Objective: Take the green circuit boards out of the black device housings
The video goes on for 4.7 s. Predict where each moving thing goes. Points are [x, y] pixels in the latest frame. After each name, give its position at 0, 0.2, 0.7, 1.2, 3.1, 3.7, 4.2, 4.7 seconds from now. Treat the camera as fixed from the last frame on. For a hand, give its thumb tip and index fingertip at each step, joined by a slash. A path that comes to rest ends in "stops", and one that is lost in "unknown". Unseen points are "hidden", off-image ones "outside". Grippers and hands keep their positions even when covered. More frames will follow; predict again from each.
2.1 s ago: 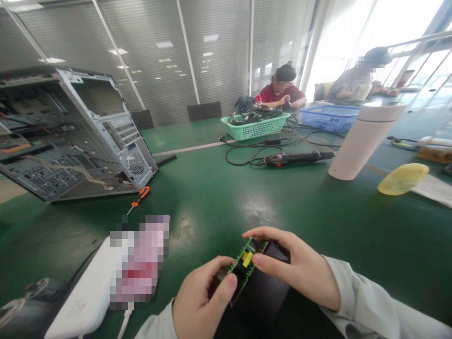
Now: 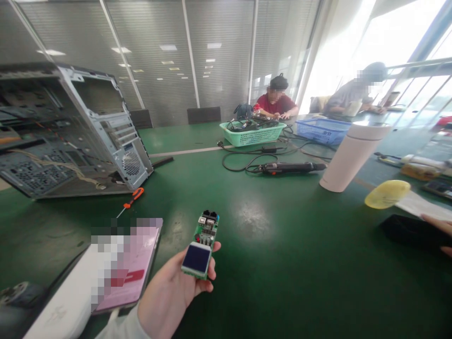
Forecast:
green circuit board with display: [201, 245] [203, 245] [220, 259] [232, 260] hidden [413, 226] [307, 238] [229, 242]
black device housing: hidden [410, 232] [410, 232] [410, 232] [410, 232] [410, 232] [309, 239] [232, 256]
left hand: [199, 247]/[215, 248] [199, 244]/[214, 245] [221, 276]/[216, 253] [219, 278]/[210, 243] [203, 260]/[206, 250] [203, 260]/[207, 252] [205, 263]/[211, 247] [212, 266]/[216, 239]

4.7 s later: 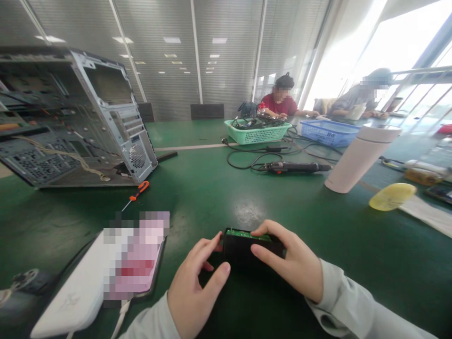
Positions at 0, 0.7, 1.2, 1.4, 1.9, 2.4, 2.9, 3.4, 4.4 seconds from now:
green circuit board with display: [247, 234] [254, 240] [260, 245] [261, 246] [263, 246] [264, 250] [265, 252] [263, 259] [237, 246]
black device housing: [253, 248] [265, 246] [262, 246] [264, 248] [267, 248] [270, 249] [271, 252] [273, 256] [281, 227]
left hand: [224, 258]/[226, 233] [212, 248]/[219, 232] [225, 263]/[227, 246] [226, 266]/[228, 252] [214, 265]/[223, 259] [228, 267]/[227, 256] [225, 272]/[224, 260] [240, 285]/[236, 252] [210, 249]/[234, 251]
right hand: [251, 245]/[255, 241] [258, 233]/[252, 249] [259, 261]/[254, 245] [258, 274]/[255, 243] [258, 262]/[256, 242] [261, 278]/[256, 246] [257, 281]/[251, 243] [255, 281]/[248, 243] [281, 212]/[273, 211]

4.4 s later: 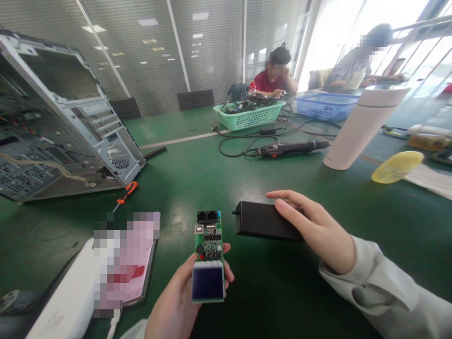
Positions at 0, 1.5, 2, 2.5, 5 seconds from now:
green circuit board with display: [209, 256] [198, 242] [198, 241] [212, 240] hidden
black device housing: [268, 221] hidden [429, 201] stops
left hand: [196, 251]/[225, 248] [188, 246]/[212, 238] [190, 244]/[213, 236] [208, 249]/[210, 237] [209, 261]/[221, 249]

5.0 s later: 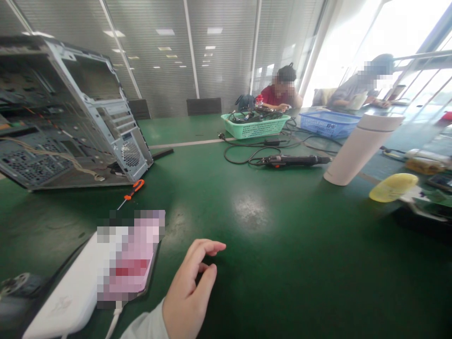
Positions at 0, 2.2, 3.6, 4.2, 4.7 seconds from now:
green circuit board with display: hidden hidden hidden [250, 231] [246, 260]
black device housing: [426, 222] hidden [258, 255] [255, 243] [253, 262]
left hand: [212, 260]/[224, 250] [214, 264]/[226, 252] [206, 251]/[225, 246] [209, 256]/[212, 232] [224, 268]/[226, 256]

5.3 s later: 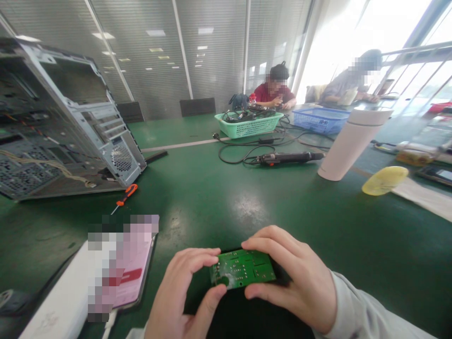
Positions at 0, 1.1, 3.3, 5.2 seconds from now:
green circuit board with display: [242, 268] [213, 261] [222, 258] [439, 210]
black device housing: [249, 268] [260, 232] [434, 219] [434, 219]
left hand: [216, 281]/[217, 263] [202, 255]/[218, 254] [221, 276]/[218, 254] [217, 285]/[232, 259]
right hand: [245, 295]/[243, 248] [257, 229]/[255, 221] [350, 233]/[336, 205] unknown

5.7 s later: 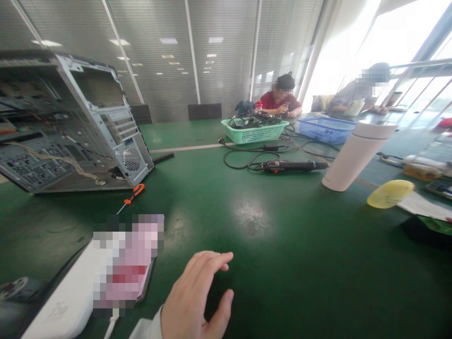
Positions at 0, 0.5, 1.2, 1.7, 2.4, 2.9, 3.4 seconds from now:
green circuit board with display: [438, 225] [364, 227] hidden hidden [248, 255] [249, 263] [248, 271]
black device housing: [431, 234] [365, 231] [248, 276] [259, 248] [249, 257] [256, 265] [253, 257]
left hand: [218, 286]/[234, 260] [218, 286]/[233, 260] [222, 282]/[217, 245] [208, 269]/[220, 247] [211, 267]/[217, 244] [218, 276]/[222, 263] [226, 285]/[224, 251]

